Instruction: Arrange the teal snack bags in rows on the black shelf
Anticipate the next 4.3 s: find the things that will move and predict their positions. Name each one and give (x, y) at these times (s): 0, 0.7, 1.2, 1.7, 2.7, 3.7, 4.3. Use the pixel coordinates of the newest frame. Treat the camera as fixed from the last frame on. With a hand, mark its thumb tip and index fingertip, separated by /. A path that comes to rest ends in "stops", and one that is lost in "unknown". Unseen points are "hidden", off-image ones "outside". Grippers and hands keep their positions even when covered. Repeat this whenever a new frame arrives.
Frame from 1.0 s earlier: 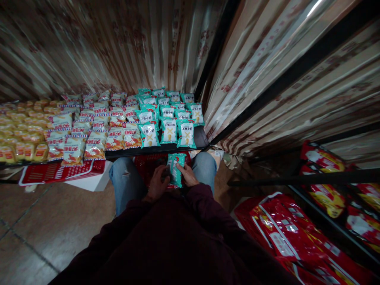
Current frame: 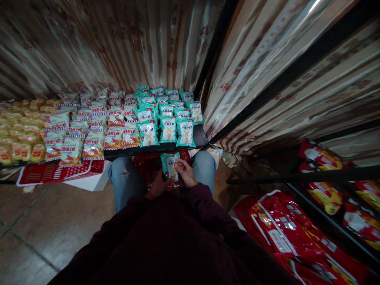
teal snack bag: (170, 167) (171, 167) (180, 160) (180, 151) (188, 134) (203, 124) (203, 122)
left hand: (176, 178)/(169, 169) (170, 171)/(171, 166) (180, 165)/(179, 160) (179, 156)/(177, 151) (185, 142)/(182, 136) unknown
right hand: (175, 165)/(176, 161) (176, 164)/(174, 165) (188, 159)/(184, 158) (186, 151)/(184, 146) (192, 137)/(196, 129) (206, 127)/(214, 120) (203, 127)/(211, 120)

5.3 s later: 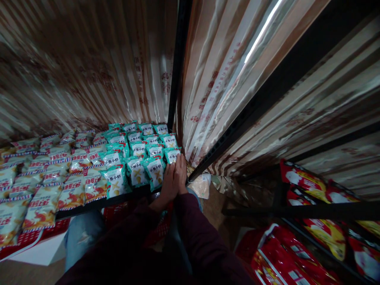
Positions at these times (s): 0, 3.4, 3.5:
left hand: (177, 172)/(176, 164) (175, 200)/(173, 186) (170, 208)/(170, 198)
right hand: (174, 166)/(177, 155) (171, 193)/(169, 179) (166, 200)/(162, 189)

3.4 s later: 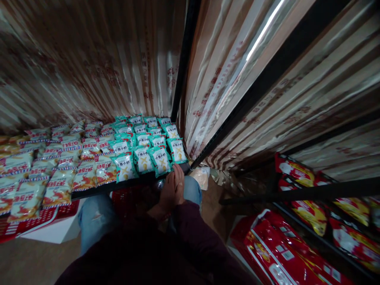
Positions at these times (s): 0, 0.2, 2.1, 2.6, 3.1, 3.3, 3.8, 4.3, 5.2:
left hand: (179, 184)/(177, 172) (174, 191)/(174, 183) unknown
right hand: (175, 178)/(173, 167) (170, 185)/(166, 176) unknown

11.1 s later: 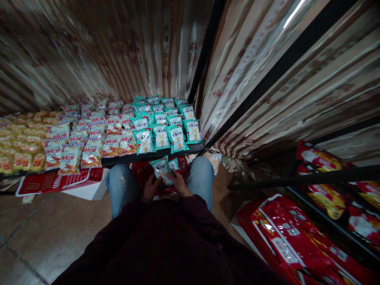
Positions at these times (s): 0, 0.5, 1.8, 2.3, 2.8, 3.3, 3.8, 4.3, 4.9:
teal snack bag: (162, 171) (169, 168) (190, 140) (195, 134) (197, 135) (198, 133) stops
left hand: (161, 176)/(160, 175) (165, 168)/(165, 168) (188, 146)/(187, 148) (191, 141)/(191, 142) (193, 142)/(194, 142) (195, 140)/(193, 138) (195, 139)/(195, 142) (196, 139)/(196, 139) (195, 138)/(193, 133)
right hand: (167, 173)/(164, 171) (175, 169)/(170, 168) (192, 153)/(195, 143) (192, 151)/(200, 139) (194, 148)/(202, 138) (195, 147)/(201, 137) (194, 146)/(201, 136) (193, 144)/(199, 136) (194, 144)/(204, 135)

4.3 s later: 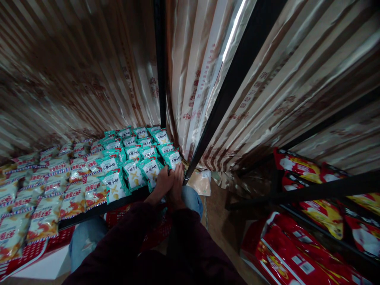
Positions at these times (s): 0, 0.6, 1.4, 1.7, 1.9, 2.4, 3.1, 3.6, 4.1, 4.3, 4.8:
teal snack bag: (174, 161) (173, 161) (171, 163) (170, 162) (167, 161) (163, 160) (168, 158) (169, 157) (168, 157) stops
left hand: (171, 171)/(172, 170) (169, 171)/(168, 164) (171, 172)/(163, 163) (169, 170)/(165, 164) (168, 165)/(166, 164) (165, 161)/(165, 159) (170, 162)/(162, 154) stops
right hand: (170, 175)/(175, 165) (170, 176)/(178, 165) (171, 183)/(176, 170) (171, 175)/(175, 162) (172, 164)/(175, 152) (168, 149)/(173, 142) (170, 142)/(173, 139) (171, 138)/(171, 137) stops

